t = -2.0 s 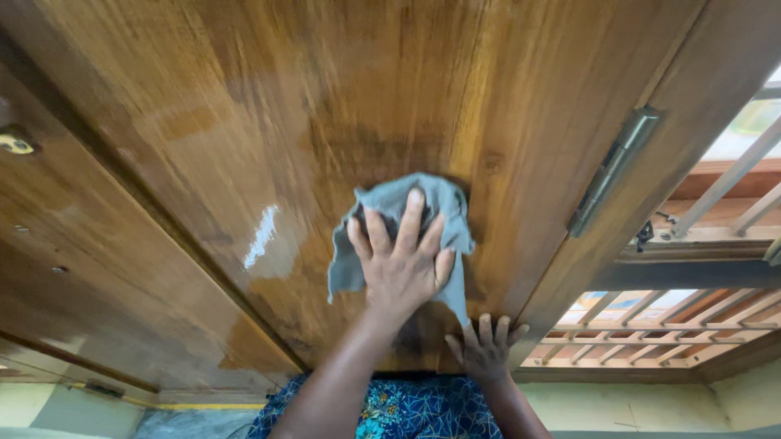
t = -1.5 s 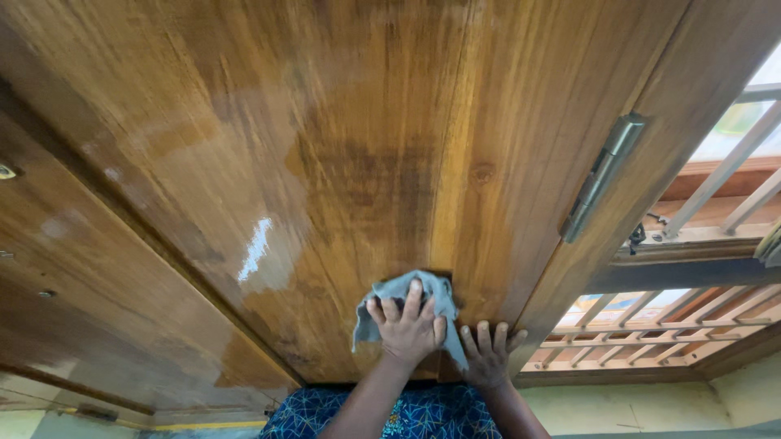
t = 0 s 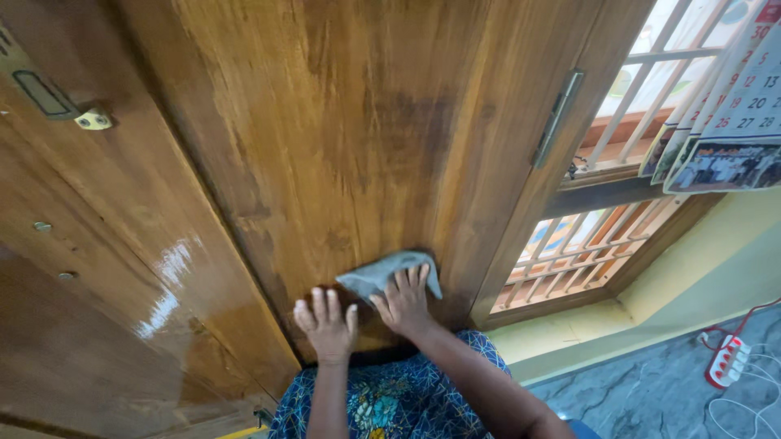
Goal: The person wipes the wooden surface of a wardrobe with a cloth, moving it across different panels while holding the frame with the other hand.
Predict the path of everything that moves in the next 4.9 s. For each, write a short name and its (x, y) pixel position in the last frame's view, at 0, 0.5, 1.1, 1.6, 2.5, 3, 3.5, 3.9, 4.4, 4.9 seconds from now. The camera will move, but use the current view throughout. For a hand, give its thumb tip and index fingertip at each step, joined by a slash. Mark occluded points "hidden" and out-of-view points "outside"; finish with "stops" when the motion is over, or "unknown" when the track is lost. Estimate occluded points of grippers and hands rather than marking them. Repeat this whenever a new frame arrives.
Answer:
grey cleaning cloth: (390, 276) (459, 61) (485, 148) (459, 270) (529, 206) (571, 53) (508, 115) (467, 156) (437, 262) (426, 292)
left hand: (354, 306)/(334, 289) (341, 308)/(318, 294) (342, 314)/(317, 299) (341, 311)/(317, 297) (341, 306)/(317, 291) (339, 308)/(315, 294) stops
right hand: (374, 297)/(387, 279) (416, 85)/(460, 26) (446, 174)/(468, 131) (426, 276)/(434, 266) (494, 217)/(515, 200) (540, 52)/outside unknown

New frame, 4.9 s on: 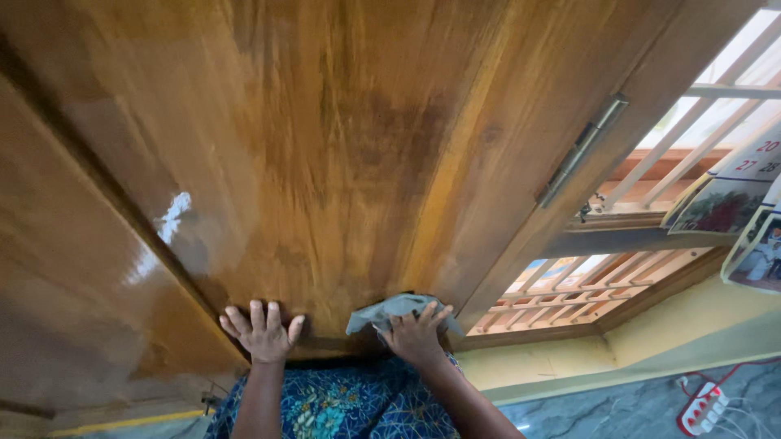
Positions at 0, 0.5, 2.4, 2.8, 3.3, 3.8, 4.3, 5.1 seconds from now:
grey cleaning cloth: (400, 313) (406, 313) (475, 70) (357, 174) (325, 278) (308, 336) (293, 354) (263, 253)
left hand: (300, 315)/(272, 299) (358, 336)/(353, 325) (479, 62)/outside (412, 203)/(381, 153) (367, 285)/(340, 260) (335, 341)/(309, 322) (315, 362)/(289, 344) (303, 258)/(246, 233)
right hand: (380, 330)/(394, 312) (390, 334)/(396, 312) (401, 328)/(417, 305) stops

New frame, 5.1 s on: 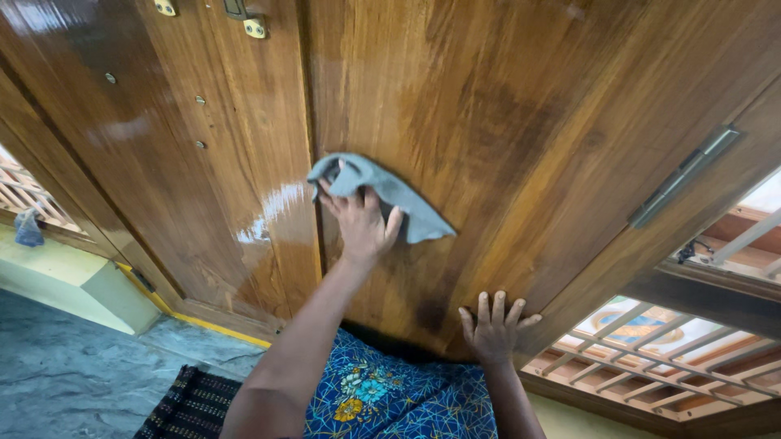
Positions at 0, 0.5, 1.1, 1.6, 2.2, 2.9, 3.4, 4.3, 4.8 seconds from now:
grey cleaning cloth: (376, 193) (391, 75) (390, 63) (363, 191) (373, 265) (382, 303) (424, 294) (427, 295) (481, 147)
left hand: (403, 208)/(370, 174) (426, 94)/(387, 44) (412, 68)/(376, 19) (394, 203)/(368, 172) (397, 274)/(380, 251) (400, 317)/(380, 294) (426, 322)/(434, 300) (371, 283)/(363, 265) (368, 282)/(361, 263)
right hand: (462, 310)/(484, 295) (462, 312)/(483, 298) (459, 313)/(483, 301) (456, 317)/(480, 305) (456, 315)/(478, 303) (443, 316)/(466, 299) (404, 347)/(413, 317) (404, 316)/(422, 291) (437, 181)/(467, 143)

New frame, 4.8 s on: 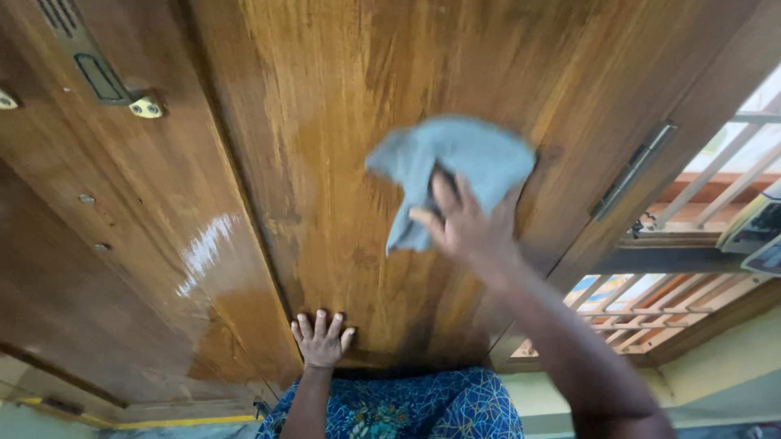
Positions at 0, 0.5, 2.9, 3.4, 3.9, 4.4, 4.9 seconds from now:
grey cleaning cloth: (449, 171) (432, 80) hidden (683, 125) (588, 243) (481, 335) (486, 313)
right hand: (412, 216)/(436, 171) (401, 104)/(436, 28) unknown

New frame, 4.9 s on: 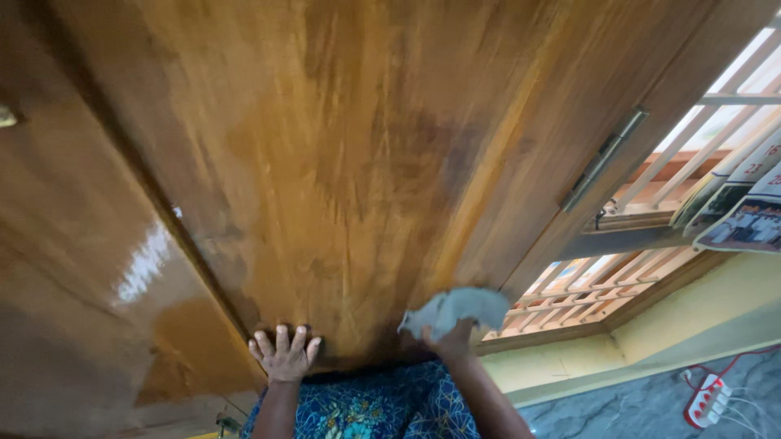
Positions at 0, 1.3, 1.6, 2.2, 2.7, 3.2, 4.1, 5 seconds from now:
grey cleaning cloth: (455, 311) hidden (237, 114) (271, 304) (325, 338) (356, 348) (256, 255) (109, 282)
left hand: (321, 334)/(304, 318) (319, 343)/(304, 328) (318, 345)/(304, 329) (309, 350)/(296, 337) (331, 370)/(324, 358) (365, 365)/(345, 346) (293, 244)/(228, 217) (130, 264)/(31, 253)

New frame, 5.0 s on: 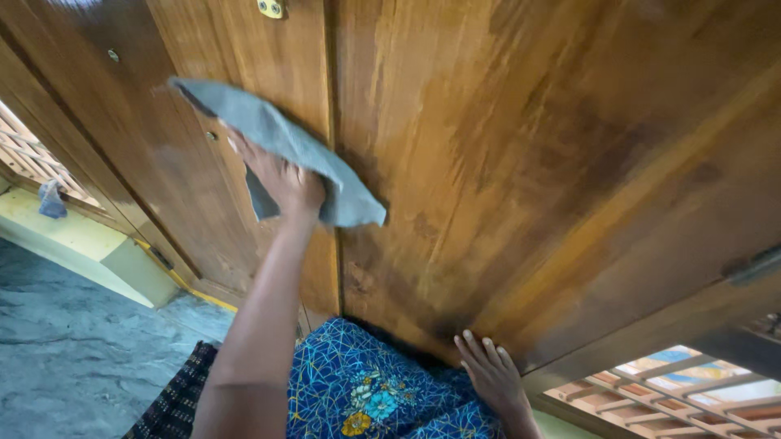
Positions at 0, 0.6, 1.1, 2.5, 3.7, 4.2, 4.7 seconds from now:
grey cleaning cloth: (287, 152) (310, 240) (355, 294) hidden (364, 247) (363, 287) (371, 298)
left hand: (304, 145)/(257, 112) (328, 238)/(291, 214) (369, 298)/(357, 284) unknown
right hand: (464, 363)/(459, 339) (461, 356)/(457, 335) (460, 359)/(457, 336) (470, 381)/(466, 352) (473, 372)/(460, 347) (472, 375)/(459, 347) (473, 378)/(460, 351)

